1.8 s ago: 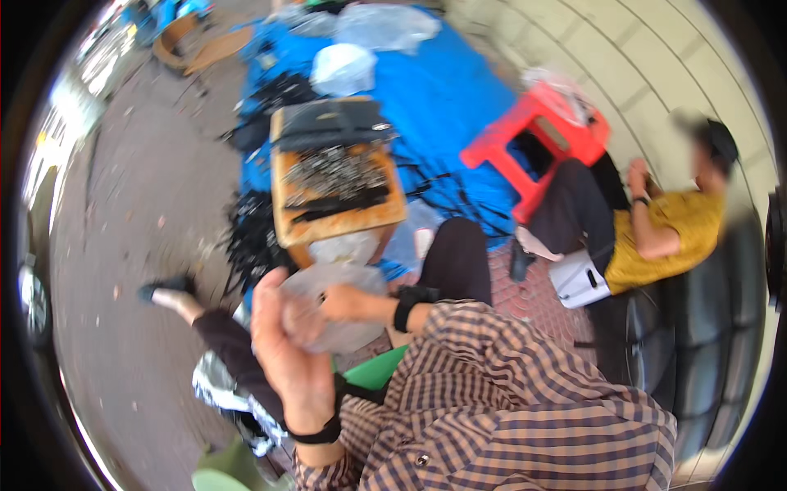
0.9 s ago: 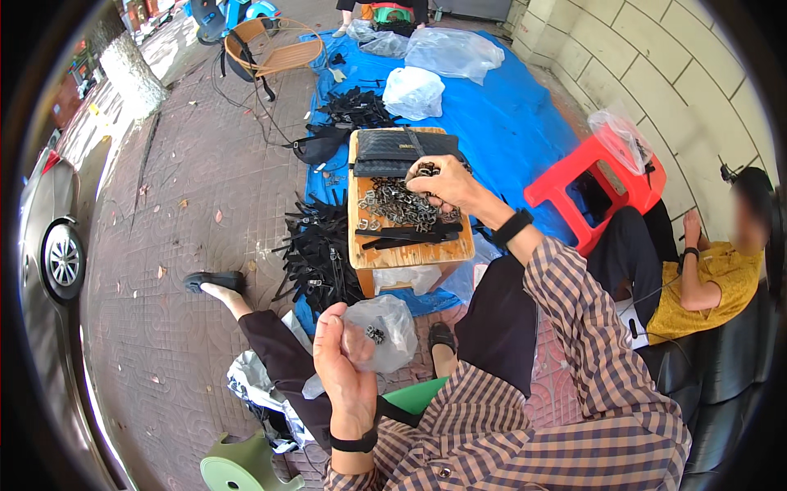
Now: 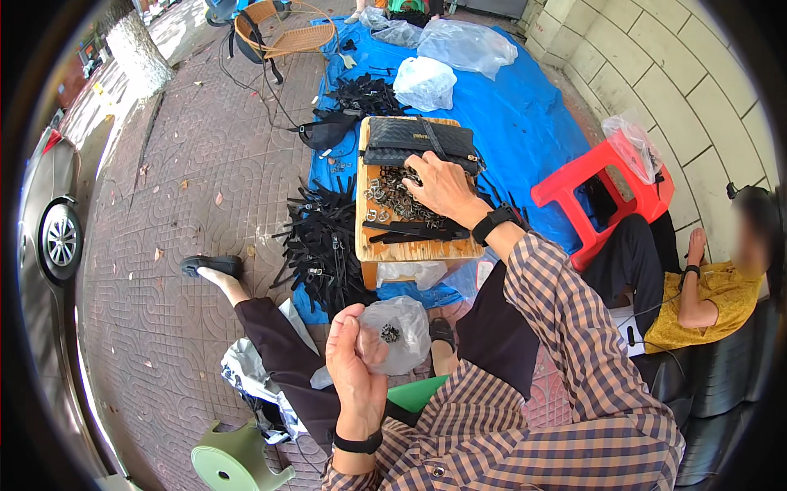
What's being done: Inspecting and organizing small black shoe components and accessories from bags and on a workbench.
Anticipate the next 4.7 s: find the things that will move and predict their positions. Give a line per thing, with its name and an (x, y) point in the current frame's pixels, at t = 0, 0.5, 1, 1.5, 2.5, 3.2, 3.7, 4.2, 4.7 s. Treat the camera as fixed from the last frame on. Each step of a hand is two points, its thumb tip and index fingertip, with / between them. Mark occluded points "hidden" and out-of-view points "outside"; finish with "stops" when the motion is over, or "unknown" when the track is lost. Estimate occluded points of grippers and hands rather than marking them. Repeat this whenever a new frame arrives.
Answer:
clear plastic bag: (390, 335) (385, 343) (404, 358) (391, 401) (597, 193) hidden hidden hidden hidden
small metal loop: hidden hidden hidden hidden hidden hidden hidden (339, 213) (328, 200)
left hand: (350, 316)/(359, 309) (346, 318)/(357, 312) (342, 331)/(355, 323) (298, 372)/(305, 359) (325, 326)/(330, 315) (310, 272)/(315, 271) (324, 206)/(328, 202) (335, 217)/(338, 208) (329, 202)/(328, 201)
right hand: (408, 182)/(414, 168) (410, 180)/(418, 169) (423, 270)/(414, 251) (422, 353)/(413, 336) (598, 197)/(596, 186) (491, 187)/(485, 179) (516, 283)/(511, 278) (529, 305)/(527, 303) (538, 310)/(537, 310)

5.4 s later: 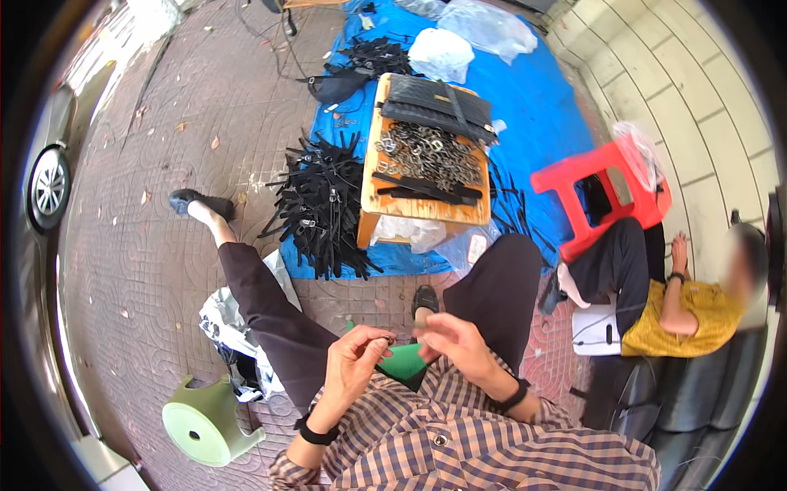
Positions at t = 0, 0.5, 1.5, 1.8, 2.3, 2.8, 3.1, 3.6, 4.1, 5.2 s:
small metal loop: (391, 340) (390, 345) (428, 358) (414, 349) (422, 346) (434, 360) (455, 332) (436, 348) (431, 356) (427, 361)
black strap with buckle: hidden (436, 190) (435, 342) (406, 357) (409, 357) (416, 340) (425, 344) (431, 357) (429, 358) (423, 363)
left hand: (379, 336)/(389, 337) (386, 344)/(395, 345) (423, 357)/(427, 353) (411, 351)/(416, 346) (415, 349)/(418, 345) (419, 354)/(430, 347) (419, 357)/(423, 332) (422, 362)/(427, 357) stops
right hand: (430, 330)/(423, 323) (455, 205)/(460, 189) (446, 327)/(441, 324) (451, 338)/(445, 331) (434, 351)/(431, 344) (447, 356)/(437, 344) (463, 332)/(456, 322) (443, 348)/(436, 341) (443, 347)/(436, 333) (444, 341)/(443, 323)

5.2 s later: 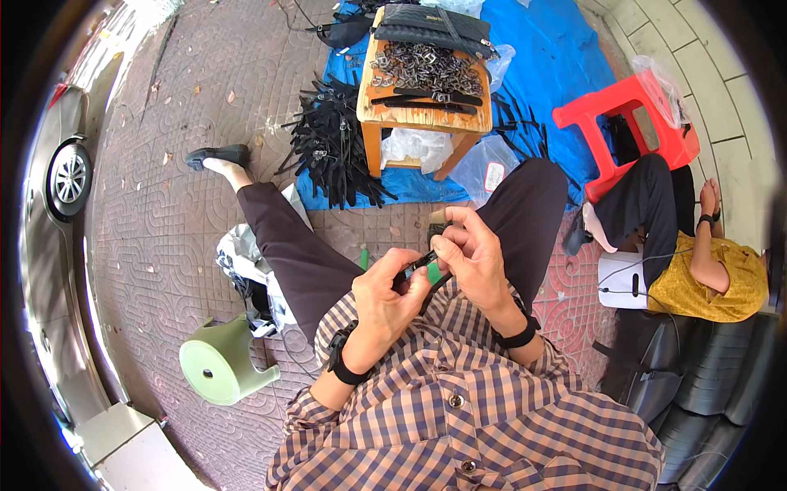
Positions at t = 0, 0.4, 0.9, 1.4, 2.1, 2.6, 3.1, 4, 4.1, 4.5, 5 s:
small metal loop: (418, 266) (422, 280) (427, 273) (424, 272) (419, 264) (410, 267) (400, 266) (398, 258) (393, 259) (396, 262) (402, 266)
black strap with buckle: (414, 268) (416, 284) (414, 284) (424, 285) (421, 277) (419, 263) (412, 257) (404, 250) (401, 250) (397, 258) (402, 262)
left hand: (418, 268)/(415, 258) (433, 279)/(422, 273) (428, 278)/(417, 268) (420, 271)/(420, 272) (412, 265)/(420, 259) (413, 267)/(409, 261) (402, 265)/(403, 263) (393, 259)/(393, 257) (390, 257)/(389, 255) (393, 262)/(387, 258) (397, 265)/(389, 262)
right hand: (436, 242)/(437, 225) (431, 254)/(432, 236) (432, 249)/(436, 228) (427, 251)/(428, 234) (424, 247)/(423, 238) (421, 247)/(421, 237) (417, 248)/(412, 239) (410, 249)/(414, 239) (407, 250)/(411, 239) (409, 257)/(410, 248) (415, 258)/(413, 246)

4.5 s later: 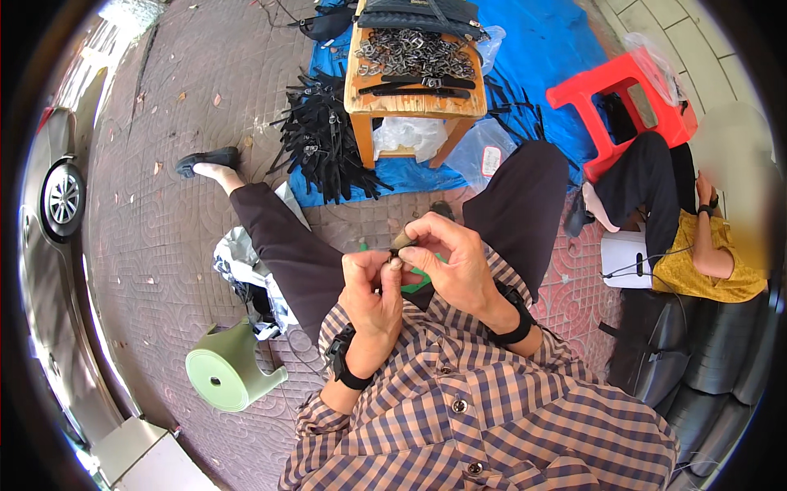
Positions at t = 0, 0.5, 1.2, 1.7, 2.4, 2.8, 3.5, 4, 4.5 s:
small metal loop: (395, 259) (401, 263) (398, 269) (392, 269) (397, 271) (393, 263) (410, 269) stops
black strap with buckle: (395, 254) (401, 258) (405, 255) (400, 254) (402, 260) (398, 251) (422, 271) (427, 269) (416, 264)
left hand: (392, 259)/(385, 255) (396, 262)/(388, 259) (397, 266)/(391, 265) (391, 264)/(392, 265) (396, 267)/(393, 266) (389, 263)/(387, 262) (411, 266)/(406, 265) (415, 277)/(412, 273) (411, 268)/(401, 266)
right hand: (408, 253)/(408, 243) (414, 253)/(412, 242) (411, 246)/(408, 232) (409, 245)/(402, 233) (409, 253)/(411, 238) (409, 248)/(411, 237) (430, 237)/(437, 261) (436, 240)/(443, 265) (424, 249)/(430, 268)

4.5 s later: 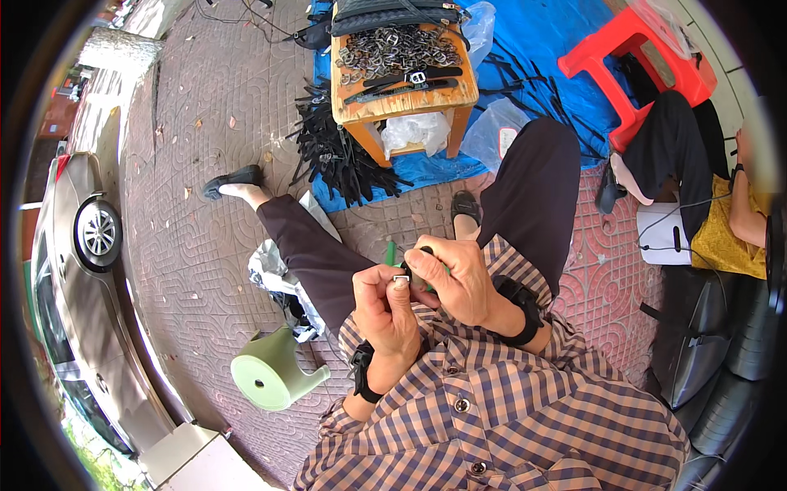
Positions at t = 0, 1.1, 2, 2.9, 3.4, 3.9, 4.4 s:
small metal loop: (401, 280) (396, 220) hidden hidden hidden hidden hidden
black strap with buckle: (408, 270) (393, 251) (416, 256) (387, 259) (378, 257) (393, 267) (388, 273)
left hand: (402, 275)/(395, 273) (393, 266)/(388, 260) (412, 274)/(413, 277) (380, 275)/(395, 280) (377, 271)/(384, 266) (387, 274)/(386, 260) (402, 276)/(386, 268)
right hand: (412, 255)/(426, 272) (425, 225)/(419, 242) (416, 242)/(427, 255) (386, 235)/(400, 256) (381, 251)/(388, 249) (396, 272)/(403, 275) (396, 265)/(400, 272)

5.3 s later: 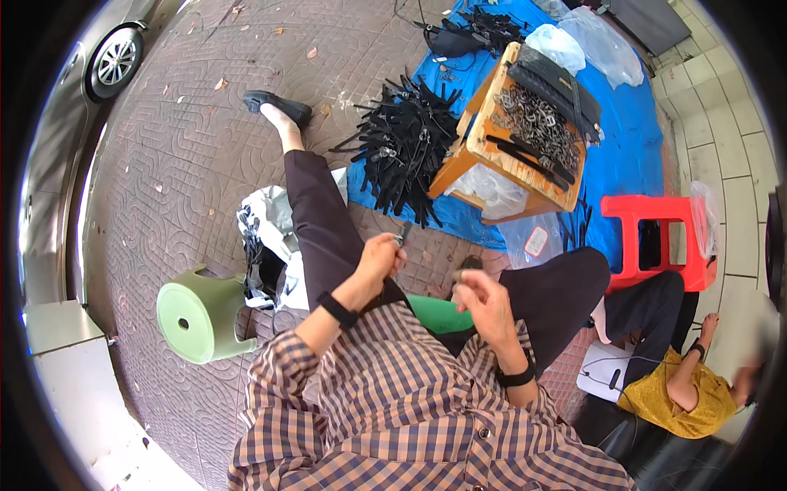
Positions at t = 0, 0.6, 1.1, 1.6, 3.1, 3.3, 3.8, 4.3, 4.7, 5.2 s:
plain black strap: hidden hidden hidden hidden (469, 220) (472, 214) (479, 262) (489, 274) (473, 302) (481, 279)
metal buckle: hidden hidden hidden hidden (584, 145) (553, 192) (500, 282) (486, 294) (490, 304) (509, 297)
left hand: (401, 244)/(409, 241) (426, 189)/(431, 188) (524, 152)/(531, 142) (520, 150)/(522, 146) (460, 238)/(474, 230) (463, 232)/(476, 229) (465, 282)/(472, 250) (479, 297)/(478, 290) (475, 303)/(480, 300) (470, 291)/(476, 276)
right hand: (459, 285)/(459, 278) (435, 296)/(433, 289) (482, 279)/(478, 271) (496, 283)/(490, 274) (589, 149)/(586, 143) (564, 189)/(556, 179) (507, 273)/(505, 259) (499, 297)/(502, 283) (507, 301)/(497, 290) (519, 300)/(514, 285)

